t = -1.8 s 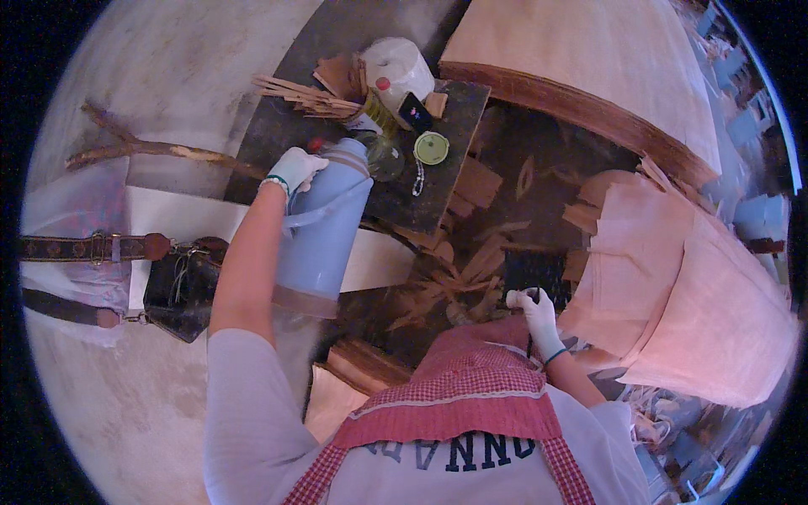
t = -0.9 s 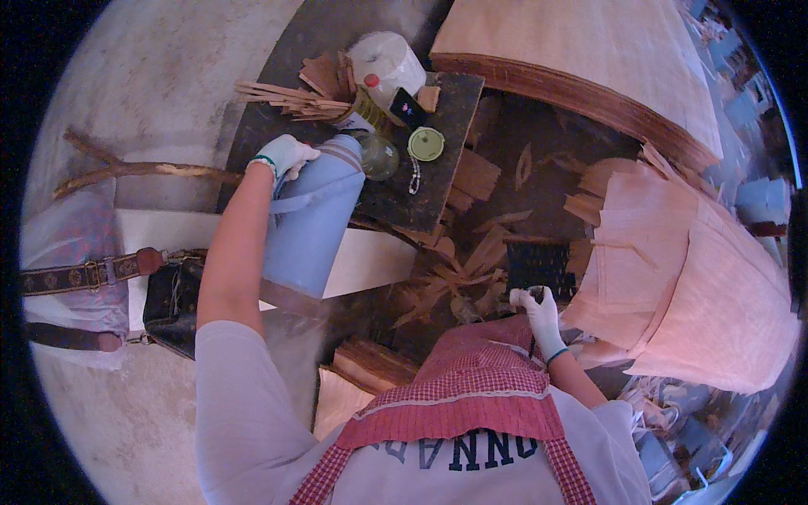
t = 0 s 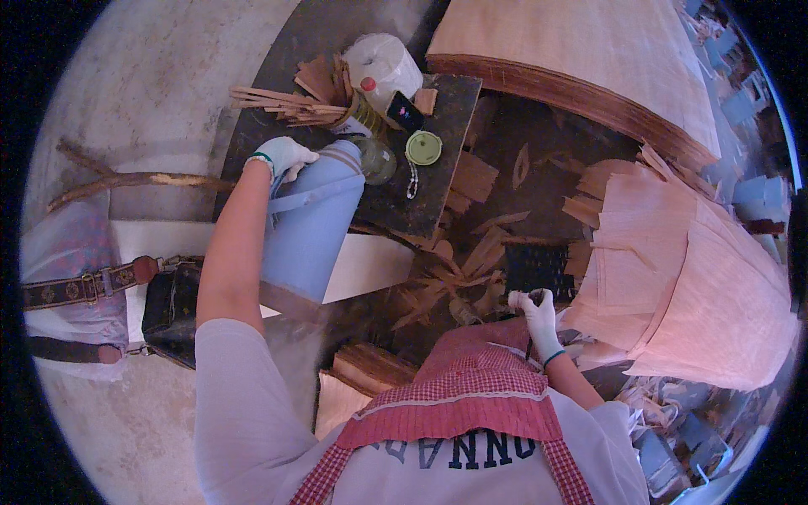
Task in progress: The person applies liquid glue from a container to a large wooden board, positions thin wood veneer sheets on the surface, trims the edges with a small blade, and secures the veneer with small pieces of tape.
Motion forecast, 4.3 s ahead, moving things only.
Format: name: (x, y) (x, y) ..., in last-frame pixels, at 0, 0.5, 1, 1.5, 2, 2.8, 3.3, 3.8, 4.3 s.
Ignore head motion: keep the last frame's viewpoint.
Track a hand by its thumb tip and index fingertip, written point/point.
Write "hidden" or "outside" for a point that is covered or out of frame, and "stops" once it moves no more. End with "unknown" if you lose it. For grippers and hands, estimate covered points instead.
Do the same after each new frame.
blue thermos flask: (311, 227) (311, 227) (313, 231) (351, 246) (399, 311) (427, 312) (445, 295) (476, 250) (480, 233)
red-topped thermos stopper: (516, 299) (516, 298) (514, 299) (464, 219) (412, 266) (438, 293) (453, 275) (474, 228) (480, 217)
left hand: (318, 156)/(293, 174) (317, 155)/(293, 174) (319, 160)/(298, 177) (332, 218)/(317, 209) (389, 319)/(375, 292) (417, 328)/(406, 300) (427, 313)/(417, 289) (468, 270)/(453, 257) (474, 254)/(459, 244)
right hand: (523, 294)/(533, 295) (521, 295)/(532, 295) (519, 293)/(530, 293) (476, 213)/(483, 212) (416, 264)/(435, 247) (451, 292)/(462, 286) (488, 287)/(496, 283) (512, 375)/(522, 372) (517, 378)/(527, 373)

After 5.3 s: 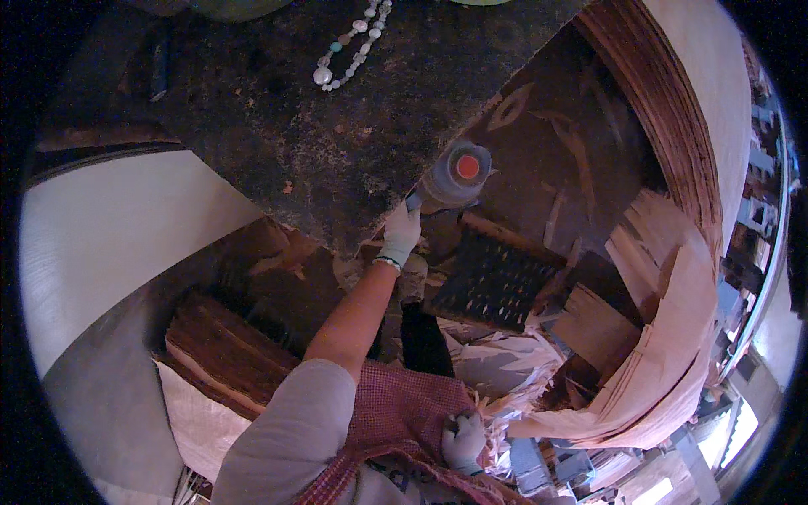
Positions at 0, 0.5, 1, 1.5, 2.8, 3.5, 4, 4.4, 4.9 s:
blue thermos flask: (454, 175) (433, 193) (433, 193) (433, 193) (433, 193) hidden hidden hidden hidden
red-topped thermos stopper: (467, 165) (435, 191) (435, 191) (435, 191) (435, 191) hidden hidden hidden hidden
green jar lid with bead strap: outside outside outside (326, 127) hidden hidden hidden hidden hidden
long bamboo pole: hidden hidden hidden hidden hidden (346, 482) (329, 483) outside outside
left hand: (420, 208)/(401, 183) (403, 214)/(385, 196) (395, 345)/(392, 325) (260, 351)/(212, 201) (361, 455)/(353, 433) (456, 446)/(459, 438) (392, 423)/(396, 413) (425, 476)/(430, 475) outside
right hand: (445, 432)/(457, 424) (453, 423)/(460, 417) (571, 24)/(597, 30) (410, 143)/(423, 146) (411, 426)/(416, 400) (459, 379)/(455, 348) (453, 434)/(450, 417) (429, 463)/(426, 452) outside/(423, 502)

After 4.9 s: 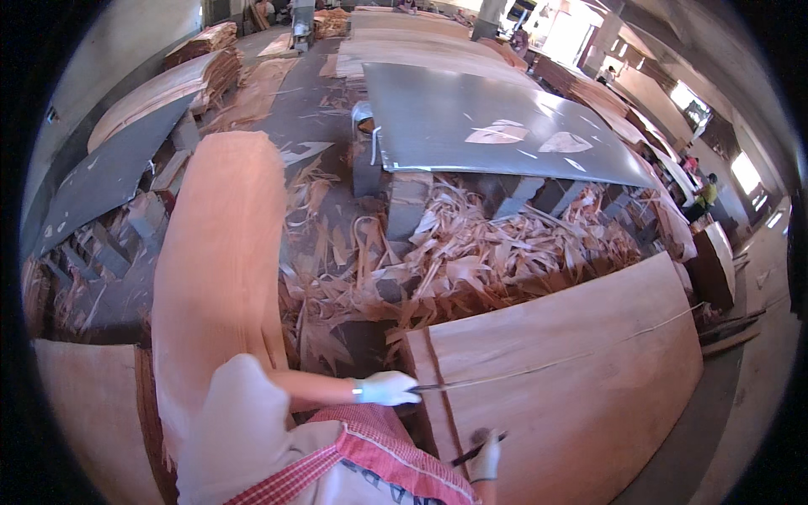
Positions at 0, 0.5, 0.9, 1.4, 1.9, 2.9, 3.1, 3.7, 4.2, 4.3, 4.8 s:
long bamboo pole: (555, 364) (397, 258) (404, 172) (426, 139) (422, 120) (434, 168) (429, 172) (449, 161) (443, 140) (437, 136) (408, 86)
small black knife: (475, 451) (445, 339) (419, 246) (395, 159) (383, 133) (398, 161) (400, 168) (405, 162) (411, 157) (408, 151) (382, 97)
leaf-shaped veneer scrap: (496, 133) (496, 133) (470, 106) (513, 138) (467, 143) hidden hidden hidden hidden hidden hidden
leaf-shaped veneer scrap: (564, 143) (564, 143) (564, 143) (527, 99) (507, 101) hidden hidden hidden hidden hidden hidden
left hand: (420, 401)/(408, 396) (265, 345)/(264, 344) (229, 293)/(229, 293) (251, 205)/(251, 203) (277, 135)/(277, 136) (328, 110)/(330, 112) (324, 107)/(326, 110) (325, 113)/(324, 116) (323, 105)/(321, 106) (317, 104)/(317, 105) (289, 105)/(290, 105)
right hand: (496, 430)/(482, 429) (448, 226)/(441, 231) (364, 202)/(366, 207) (387, 154)/(388, 159) (394, 123)/(391, 126) (426, 158)/(423, 160) (419, 163)/(416, 164) (429, 158)/(426, 159) (431, 147)/(441, 153) (431, 140)/(435, 145) (399, 84)/(395, 86)

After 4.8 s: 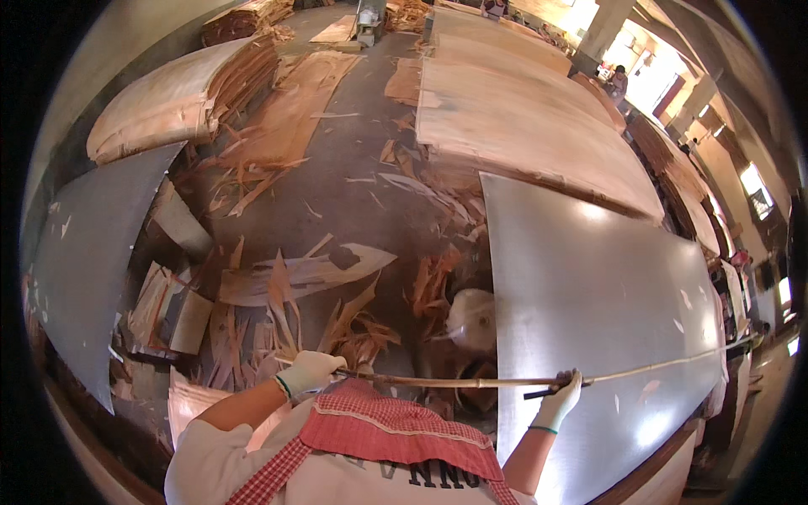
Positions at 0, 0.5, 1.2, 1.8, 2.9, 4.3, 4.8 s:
long bamboo pole: (593, 379) (522, 199) (398, 75) (417, 54) (463, 60) (462, 39) (462, 39)
small black knife: (545, 391) (495, 235) hidden hidden hidden hidden hidden
left hand: (342, 377)/(343, 368) (374, 234)/(366, 234) (346, 108)/(342, 112) (368, 75)/(364, 79) (413, 75)/(408, 77) (414, 63)/(416, 67) (412, 61)/(414, 66)
right hand: (582, 371)/(575, 374) (515, 206)/(509, 209) (441, 64)/(444, 71) (411, 33)/(411, 36) outside (407, 86)/(407, 91) (404, 83)/(404, 87)

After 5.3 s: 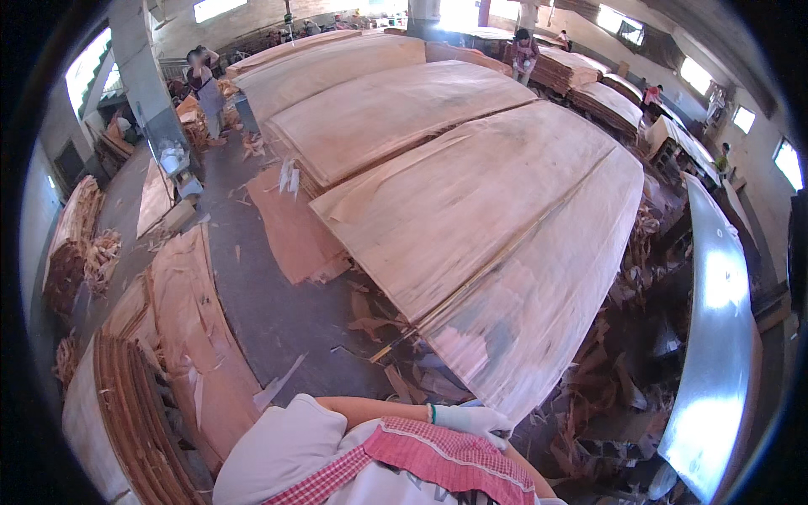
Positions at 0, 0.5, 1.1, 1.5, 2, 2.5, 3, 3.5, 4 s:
long bamboo pole: (502, 252) (502, 252) (502, 252) (502, 252) (523, 290) (504, 316) (469, 320) (445, 262) (421, 274)
small black knife: hidden hidden (471, 369) (517, 456) (526, 428) (457, 317) (439, 302) (472, 321) (486, 344)
large wood veneer sheet: (492, 240) (492, 240) (492, 240) (492, 240) (481, 290) (491, 237) (480, 229) (463, 231) (434, 235)
left hand: (503, 449)/(500, 441) (510, 448)/(509, 439) (510, 394)/(513, 404) (393, 350)/(387, 343) (427, 350)/(423, 353) (440, 378)/(430, 379) (434, 380)/(427, 381) (420, 344)/(413, 348) (417, 334)/(412, 335)
right hand: (444, 406)/(439, 407) (438, 394)/(430, 396) (464, 369)/(457, 372) (518, 434)/(517, 436) (539, 409)/(539, 409) (454, 319)/(457, 320) (440, 303)/(445, 303) (461, 317)/(463, 315) (478, 322)/(478, 328)

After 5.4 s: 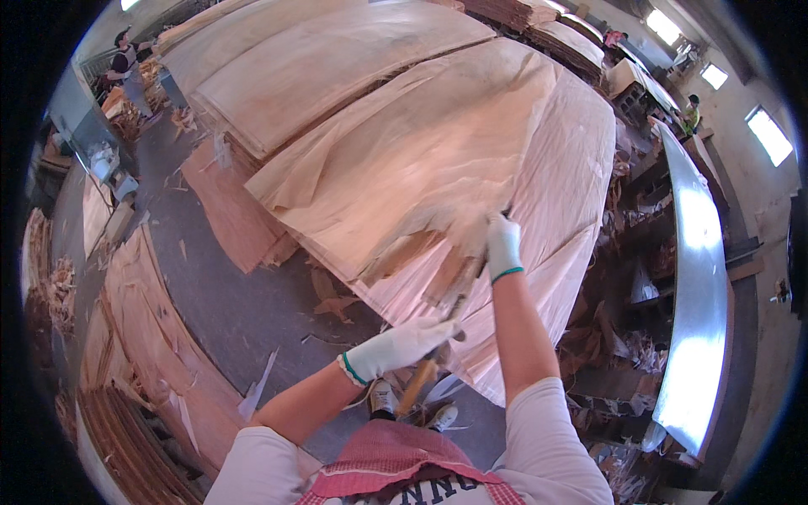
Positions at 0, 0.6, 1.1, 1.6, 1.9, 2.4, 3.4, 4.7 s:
long bamboo pole: (461, 297) (618, 370) (673, 431) (695, 472) (710, 466) hidden hidden (684, 441)
small black knife: (505, 215) (642, 289) (714, 398) (735, 409) (745, 403) (735, 403) (702, 413) hidden
large wood veneer sheet: (417, 158) (499, 223) (606, 322) (669, 342) (697, 339) (710, 354) (698, 345) (694, 358)
left hand: (451, 329)/(455, 343) (354, 327)/(369, 323) (419, 379)/(433, 374) (529, 385)/(527, 379) (576, 363)/(574, 362) (653, 382)/(652, 380) (646, 418)/(644, 416) (677, 385)/(676, 374)
right hand: (489, 213)/(486, 215) (630, 295)/(631, 290) (704, 399)/(700, 392) (729, 409)/(729, 405) (739, 399)/(739, 396) (732, 403)/(733, 402) (702, 413)/(704, 410) (658, 479)/(660, 479)

